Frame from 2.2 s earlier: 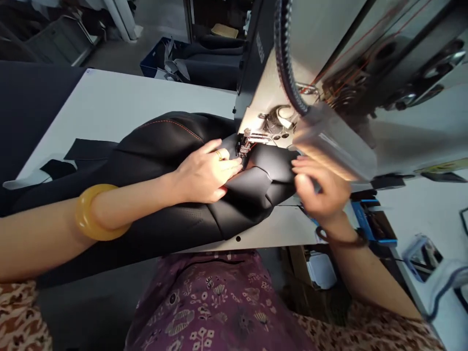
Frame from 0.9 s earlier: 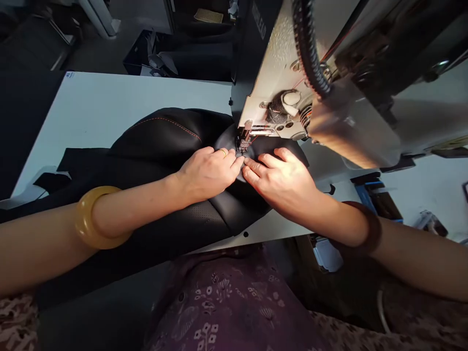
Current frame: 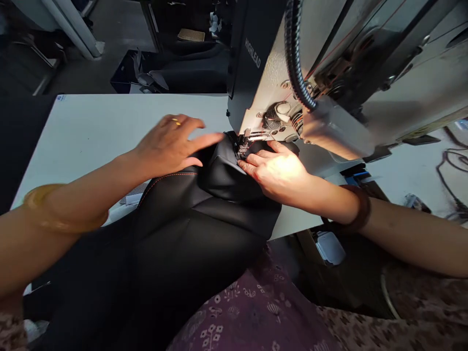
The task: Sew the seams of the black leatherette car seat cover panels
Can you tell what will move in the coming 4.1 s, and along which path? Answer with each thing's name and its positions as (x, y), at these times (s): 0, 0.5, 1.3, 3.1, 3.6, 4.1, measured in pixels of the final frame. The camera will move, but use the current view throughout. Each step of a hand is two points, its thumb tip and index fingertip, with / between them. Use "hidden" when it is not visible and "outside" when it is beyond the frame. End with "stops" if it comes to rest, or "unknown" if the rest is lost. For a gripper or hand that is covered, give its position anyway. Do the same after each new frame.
black leatherette seat cover: (175, 244) (177, 243) (187, 255) (190, 252) (198, 255) (199, 262)
left hand: (206, 157)/(210, 145) (226, 161)/(221, 170) (233, 162)/(230, 167) unknown
right hand: (256, 173)/(244, 169) (258, 167)/(244, 163) (263, 170)/(246, 167) (247, 181)/(245, 168) (251, 172)/(246, 163) (241, 179)/(246, 164)

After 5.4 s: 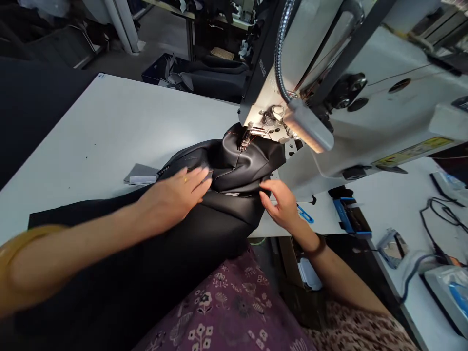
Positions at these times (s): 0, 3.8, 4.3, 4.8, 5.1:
black leatherette seat cover: (168, 239) (194, 217) (192, 220) (192, 219) (191, 215)
left hand: (200, 191)/(210, 181) (248, 181)/(237, 175) (247, 175)/(242, 163) (247, 174)/(241, 166) (249, 168)/(237, 165)

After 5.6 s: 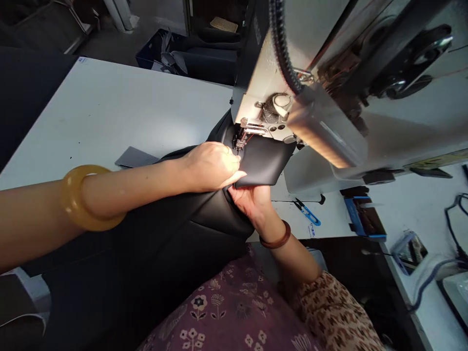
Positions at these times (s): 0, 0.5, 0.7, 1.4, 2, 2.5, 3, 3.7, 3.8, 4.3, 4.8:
black leatherette seat cover: (172, 229) (168, 231) (169, 230) (163, 237) (165, 228) (166, 220) (162, 213) (160, 215) (159, 215) (160, 217) (156, 221)
left hand: (243, 174)/(233, 166) (235, 172)/(235, 165) (233, 177)/(233, 171) (233, 194)/(232, 176) (238, 184)/(222, 174) (233, 175)/(221, 163) (232, 169)/(220, 158) (230, 172)/(223, 157) stops
right hand: (249, 168)/(242, 151) (254, 162)/(245, 150) (252, 165)/(246, 152) (245, 196)/(243, 193) (252, 164)/(241, 165) (252, 159)/(241, 159) (252, 149)/(238, 145) (245, 145)/(240, 146) (247, 145)/(239, 146) (252, 145)/(240, 144) (253, 148)/(241, 147)

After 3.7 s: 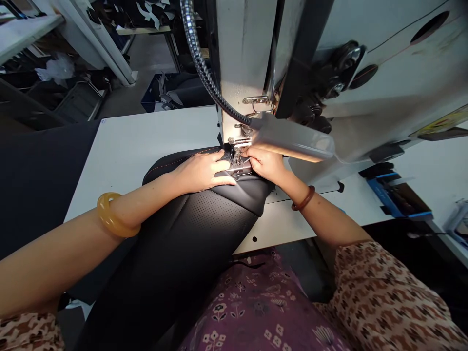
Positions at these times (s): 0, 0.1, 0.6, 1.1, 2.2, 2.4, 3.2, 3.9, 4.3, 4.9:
black leatherette seat cover: (183, 234) (183, 233) (184, 236) (181, 240) (182, 237) (181, 242) (180, 156) (227, 186) (225, 174) (234, 183)
left hand: (235, 183)/(226, 171) (234, 184)/(226, 171) (234, 184)/(228, 169) (235, 184)/(228, 170) (234, 181)/(226, 167) (229, 184)/(228, 166) (158, 155)/(183, 146) (209, 185)/(207, 188) (221, 157)/(225, 161) (228, 176)/(233, 170)
right hand: (243, 155)/(240, 157) (245, 155)/(239, 157) (250, 153)/(240, 155) (252, 156)/(241, 157) (251, 154)/(240, 154) (252, 154)/(240, 154) (263, 165)/(247, 157) (223, 207)/(238, 194) (239, 191)/(253, 194) (236, 181)/(244, 179)

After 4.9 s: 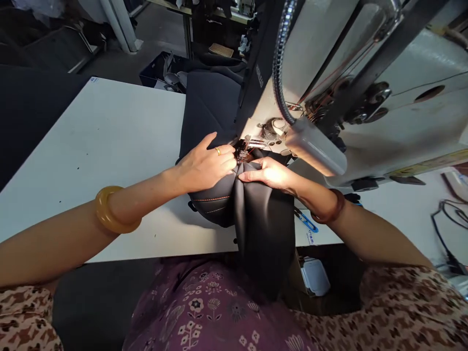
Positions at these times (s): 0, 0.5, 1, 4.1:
black leatherette seat cover: (234, 180) (221, 171) (228, 170) (234, 180)
left hand: (231, 172)/(234, 167) (209, 174)/(231, 167) (223, 177)/(235, 172) (228, 168)/(237, 164)
right hand: (238, 178)/(244, 179) (230, 173)/(232, 172) (234, 177)/(243, 180) unknown

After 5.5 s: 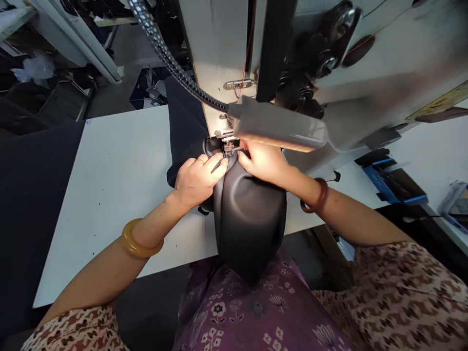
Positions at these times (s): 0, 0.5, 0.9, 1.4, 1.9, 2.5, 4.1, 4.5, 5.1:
black leatherette seat cover: (227, 175) (223, 177) (219, 172) (213, 167) (208, 165) (217, 174) (225, 167) (237, 192) (236, 194)
blue thread snips: hidden (336, 205) (321, 190) (271, 157) (300, 159) (311, 197) stops
left hand: (211, 173)/(226, 164) (259, 169)/(251, 167) (249, 173)/(252, 168) (246, 176)/(253, 172) (245, 179)/(254, 173) (214, 208)/(209, 193) (177, 192)/(196, 178) (181, 173)/(195, 158) (203, 176)/(220, 172)
right hand: (239, 156)/(239, 153) (272, 201)/(262, 192) (323, 191)/(320, 191) (263, 162)/(280, 160) (287, 166)/(304, 169) (299, 186)/(295, 182) unknown

